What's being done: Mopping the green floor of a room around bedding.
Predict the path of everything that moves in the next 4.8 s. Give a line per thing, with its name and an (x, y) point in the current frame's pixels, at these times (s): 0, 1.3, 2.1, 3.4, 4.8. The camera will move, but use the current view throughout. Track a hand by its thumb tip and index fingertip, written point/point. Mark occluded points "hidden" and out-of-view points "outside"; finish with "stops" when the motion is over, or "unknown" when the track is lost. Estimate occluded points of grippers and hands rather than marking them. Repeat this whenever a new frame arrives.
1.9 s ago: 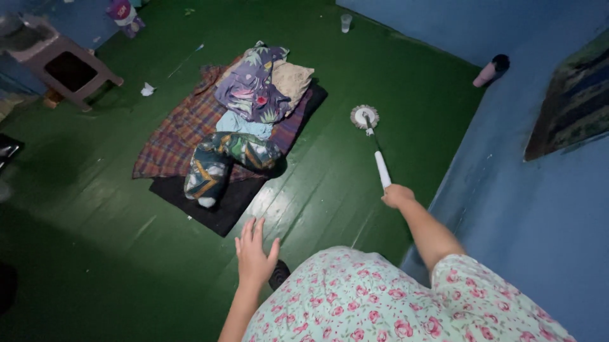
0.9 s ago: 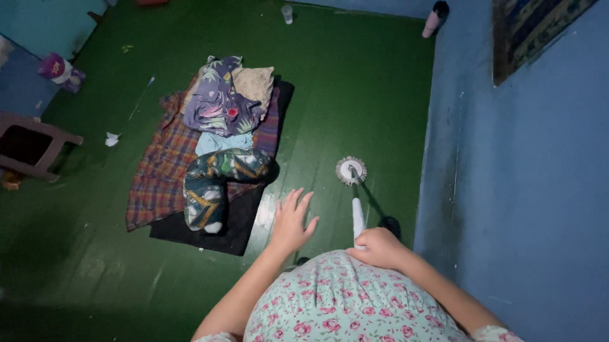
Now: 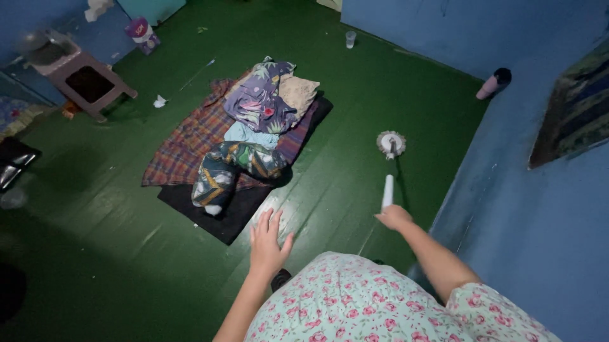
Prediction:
spin mop with round white head and white grip: (390, 171) (385, 218) (419, 194) (405, 222) (397, 248)
left hand: (292, 235)/(279, 211) (310, 241)/(309, 212) (305, 234)/(299, 207) (331, 233)/(326, 205) (344, 252)/(356, 225)
right hand: (375, 217)/(384, 215) (351, 256)/(365, 261) (395, 249)/(402, 250) (357, 237)/(370, 243) (372, 299)/(378, 304)

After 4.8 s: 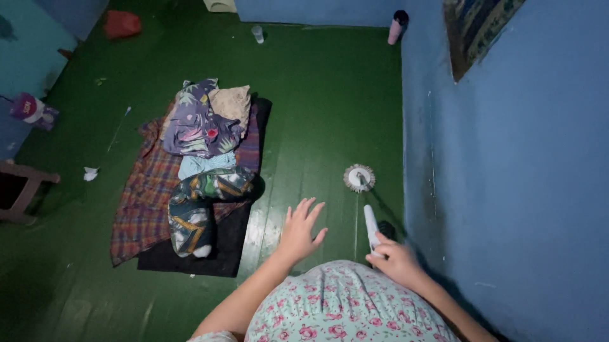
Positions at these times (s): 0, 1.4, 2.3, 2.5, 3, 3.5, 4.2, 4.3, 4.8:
spin mop with round white head and white grip: (366, 203) (367, 156) (357, 174) (360, 144) (370, 126) (353, 173) (345, 172) (344, 160) (336, 117)
left hand: (324, 232)/(321, 203) (310, 217)/(298, 193) (310, 211)/(300, 185) (307, 202)/(291, 180) (301, 208)/(281, 190) (308, 212)/(301, 185) (302, 209)/(292, 184) (297, 206)/(283, 183) (278, 205)/(254, 191)
right hand: (369, 258)/(377, 259) (372, 205)/(378, 202) (355, 222)/(366, 219) (358, 192)/(366, 190) (384, 171)/(389, 164) (360, 226)/(369, 226) (361, 227)/(369, 226) (357, 212)/(366, 208) (359, 157)/(361, 151)

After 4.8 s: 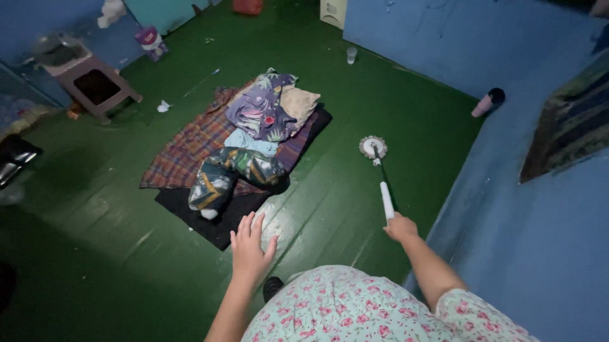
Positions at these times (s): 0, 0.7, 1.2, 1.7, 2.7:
spin mop with round white head and white grip: (383, 178) (345, 225) (333, 245) (368, 181) (355, 230)
left hand: (276, 239)/(262, 214) (277, 248)/(280, 219) (296, 260)/(306, 233) (288, 229)/(279, 203) (299, 245)/(303, 217)
right hand: (383, 228)/(389, 224) (328, 286)/(338, 284) (320, 317)/(332, 320) (365, 235)/(374, 233) (347, 295)/(355, 290)

